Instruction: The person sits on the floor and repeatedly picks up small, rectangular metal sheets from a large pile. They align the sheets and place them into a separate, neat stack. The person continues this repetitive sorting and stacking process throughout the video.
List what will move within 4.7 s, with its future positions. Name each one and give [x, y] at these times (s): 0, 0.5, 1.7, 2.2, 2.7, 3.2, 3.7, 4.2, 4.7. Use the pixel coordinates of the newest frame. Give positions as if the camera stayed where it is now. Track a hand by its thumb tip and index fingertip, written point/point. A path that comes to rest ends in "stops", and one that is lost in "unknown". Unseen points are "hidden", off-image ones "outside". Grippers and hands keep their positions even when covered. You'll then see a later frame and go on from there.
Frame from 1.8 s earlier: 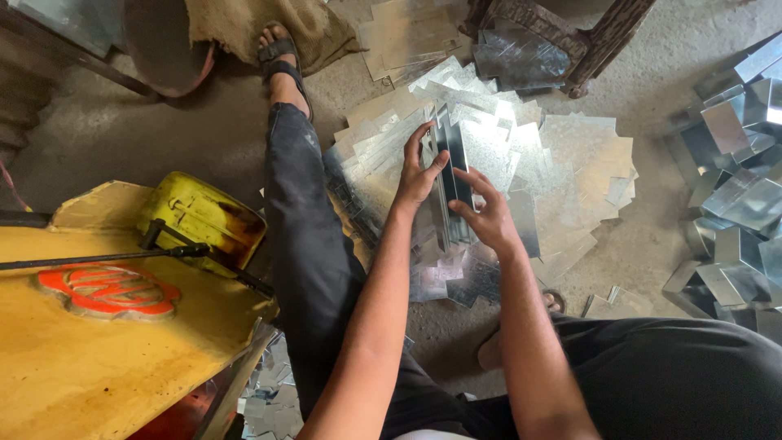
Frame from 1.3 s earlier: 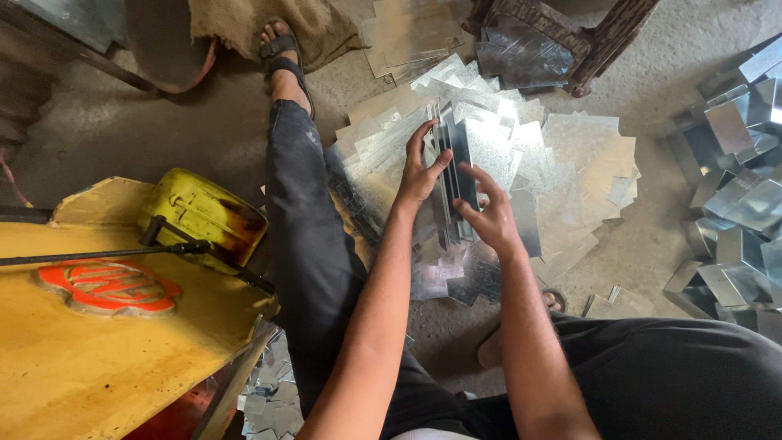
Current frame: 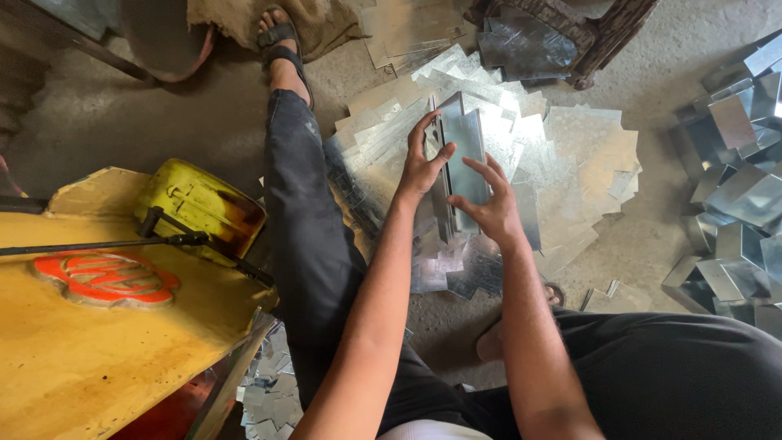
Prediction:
stack of notched metal sheets: [456, 167] [456, 168] [452, 170] [456, 169] [455, 170] [443, 169] [466, 184] [673, 236] [535, 347]
left hand: [455, 147]/[437, 111] [456, 150]/[436, 112] [450, 145]/[434, 116] [453, 145]/[435, 114] [453, 152]/[429, 114] [400, 140]/[415, 128] [439, 150]/[425, 161] [613, 223]/[604, 206] [503, 322]/[502, 301]
right hand: [446, 204]/[466, 159] [448, 201]/[466, 158] [457, 201]/[466, 162] [444, 208]/[470, 155] [447, 207]/[478, 150] [441, 176]/[454, 176] [486, 182]/[497, 190] [753, 255]/[772, 253] [578, 351]/[575, 352]

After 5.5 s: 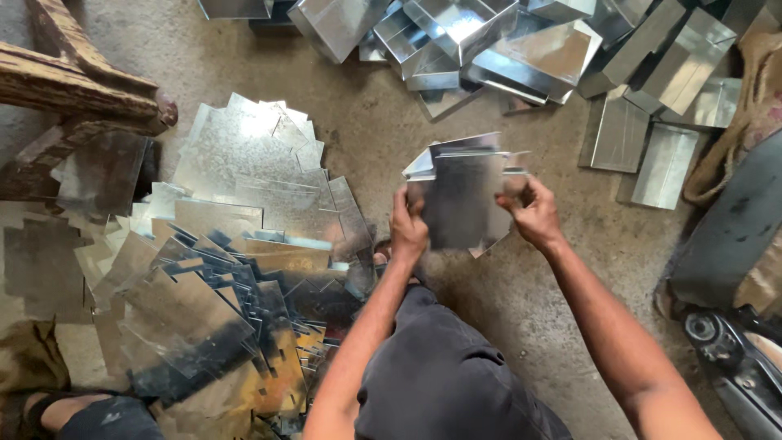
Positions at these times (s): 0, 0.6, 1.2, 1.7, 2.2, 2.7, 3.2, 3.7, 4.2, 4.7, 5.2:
stack of notched metal sheets: [464, 196] [468, 206] [465, 199] [462, 186] [465, 227] [458, 218] [454, 206] [459, 207] [458, 201] [467, 193] [420, 188]
left hand: [414, 204]/[411, 188] [414, 202]/[417, 186] [418, 193]/[407, 169] [415, 182]/[410, 174] [432, 245]/[424, 257] [426, 229]/[415, 242] [424, 225]/[403, 195] [428, 233]/[406, 202] [427, 227]/[408, 201] [430, 218]/[412, 193] [270, 294]/[260, 284]
right hand: [498, 198]/[503, 182] [500, 207]/[505, 201] [486, 200]/[495, 190] [494, 189]/[500, 183] [496, 220]/[503, 218] [489, 200]/[502, 198] [505, 237]/[512, 243] [493, 241]/[494, 242] [493, 239]/[494, 238] [517, 233]/[509, 236] [367, 137]/[352, 97]

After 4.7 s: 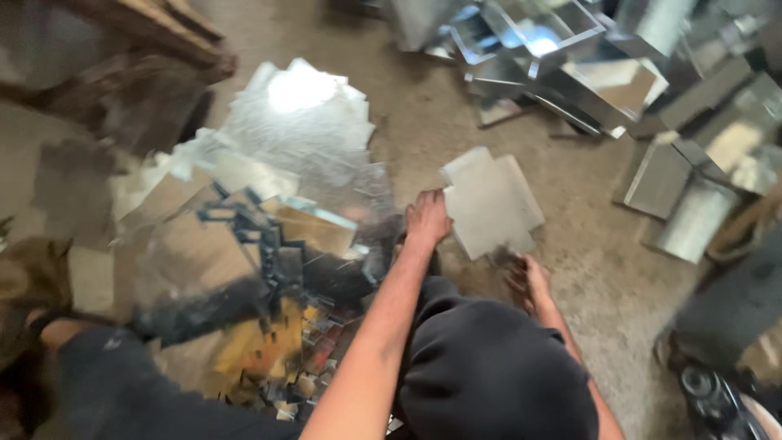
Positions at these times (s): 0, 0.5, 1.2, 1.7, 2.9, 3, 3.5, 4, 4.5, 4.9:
stack of notched metal sheets: [491, 204] [387, 209] stops
bundle of notched metal sheets: hidden hidden hidden hidden [171, 320] [161, 325] [180, 321] [169, 341] [179, 355] [183, 361]
notched metal sheet: hidden hidden [231, 259] [225, 240] [202, 257] [198, 264] hidden hidden hidden hidden
notched metal sheet: hidden hidden hidden hidden hidden hidden hidden [203, 268] [247, 236] [225, 270]
left hand: [448, 219]/[437, 190] [280, 249]/[272, 237] [270, 295]/[222, 279] [270, 286]/[219, 271] [156, 317]/[130, 303] [150, 325]/[122, 311] [156, 313]/[131, 305] [159, 350]/[117, 335] [161, 362]/[119, 360] [158, 368]/[128, 364]
right hand: [525, 256]/[516, 257] [464, 113]/[455, 72] [275, 248]/[279, 220] [276, 229]/[279, 214] [221, 247]/[204, 215] [213, 258]/[193, 227] [186, 330]/[168, 307] [232, 285]/[224, 233] [252, 212]/[286, 185] [207, 244]/[223, 235]

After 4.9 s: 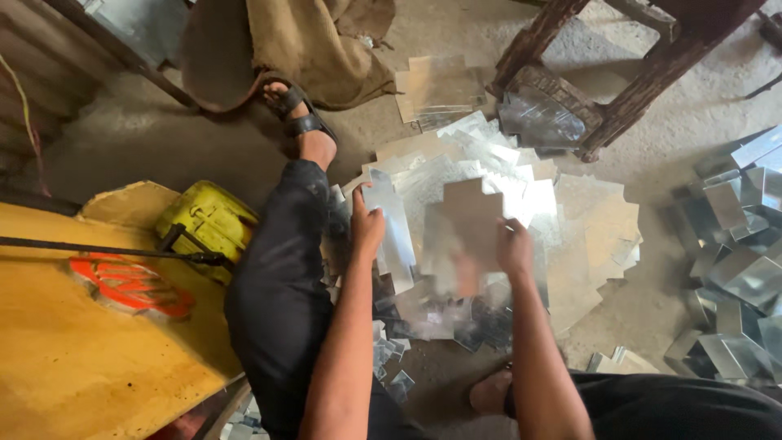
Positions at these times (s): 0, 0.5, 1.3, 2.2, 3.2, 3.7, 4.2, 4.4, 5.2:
bundle of notched metal sheets: [391, 232] [389, 225] [389, 220] [389, 214] [395, 223] stops
notched metal sheet: hidden [448, 215] [491, 241] [418, 217] hidden hidden hidden hidden hidden
left hand: [374, 213]/[370, 185] [387, 199]/[371, 175] [382, 202]/[381, 171] [394, 181]/[383, 171] [398, 181]/[386, 176] [390, 180]/[389, 175] [397, 179]/[390, 173] [385, 178]/[387, 172] [384, 174]/[390, 174]
right hand: [500, 221]/[502, 227] [457, 220]/[487, 212] [525, 238]/[541, 244] [432, 206]/[437, 204] [397, 225]/[421, 207] [393, 243]/[419, 204] [400, 246]/[423, 205] [413, 238]/[433, 206] [424, 233]/[433, 207]

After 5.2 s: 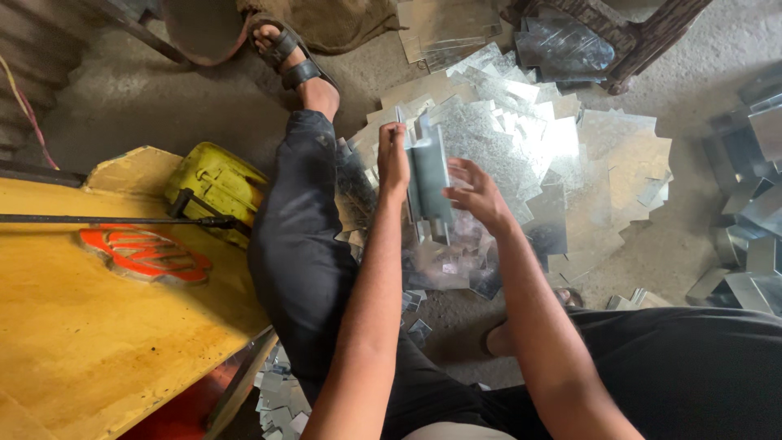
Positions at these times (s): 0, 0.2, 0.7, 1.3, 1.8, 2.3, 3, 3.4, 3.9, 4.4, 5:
bundle of notched metal sheets: [407, 177] [404, 177] [412, 178] [414, 181] [402, 185] [395, 184] [401, 183] [418, 190] [477, 188] [439, 169] [451, 168]
notched metal sheet: [431, 178] [434, 180] [474, 188] hidden hidden hidden hidden hidden hidden hidden hidden
notched metal sheet: hidden hidden hidden hidden [467, 158] [467, 158] [464, 162] [478, 162] [531, 173] [528, 180] [542, 181]
left hand: [398, 127]/[404, 127] [397, 130]/[401, 130] [405, 133]/[404, 129] [413, 134]/[401, 124] [389, 156]/[381, 149] [383, 156]/[373, 151] [392, 157]/[385, 145] [409, 160]/[400, 151] [469, 163]/[458, 156] [432, 145]/[424, 132] [456, 146]/[452, 138]
right hand: [444, 189]/[452, 161] [441, 180]/[454, 162] [501, 200]/[522, 196] [427, 167]/[429, 163] [485, 201]/[488, 203] [465, 198]/[491, 212] [468, 200]/[490, 223] [485, 203]/[510, 220] [534, 202]/[560, 214] [564, 193]/[575, 214] [568, 182]/[585, 196]

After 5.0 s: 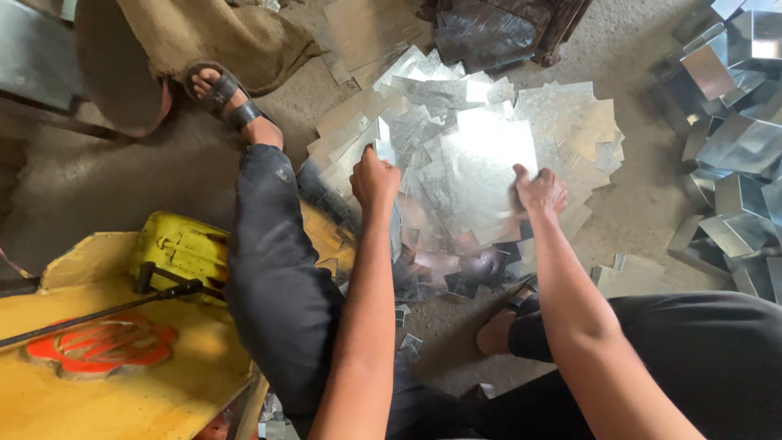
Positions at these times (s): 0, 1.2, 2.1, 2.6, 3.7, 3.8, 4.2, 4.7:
bundle of notched metal sheets: [387, 186] [379, 185] [381, 186] [379, 189] [378, 191] [379, 191] [377, 192] [374, 196]
notched metal sheet: [486, 174] [475, 119] hidden hidden hidden hidden hidden hidden
notched metal sheet: hidden hidden [448, 144] [415, 166] hidden hidden hidden hidden
notched metal sheet: hidden hidden hidden hidden [456, 146] [449, 155] [424, 168] [391, 162]
left hand: [386, 163]/[381, 156] [369, 150]/[365, 140] [368, 167]/[360, 140] [362, 163]/[352, 145] [358, 170]/[349, 138] [358, 169]/[349, 139] [358, 162]/[354, 144] [357, 161]/[352, 147]
right hand: [514, 167]/[537, 176] [497, 129]/[517, 112] [470, 165]/[507, 104] [437, 158]/[446, 143] [478, 163]/[513, 138] [479, 169]/[512, 142] [457, 176]/[466, 174] [408, 178]/[421, 180]

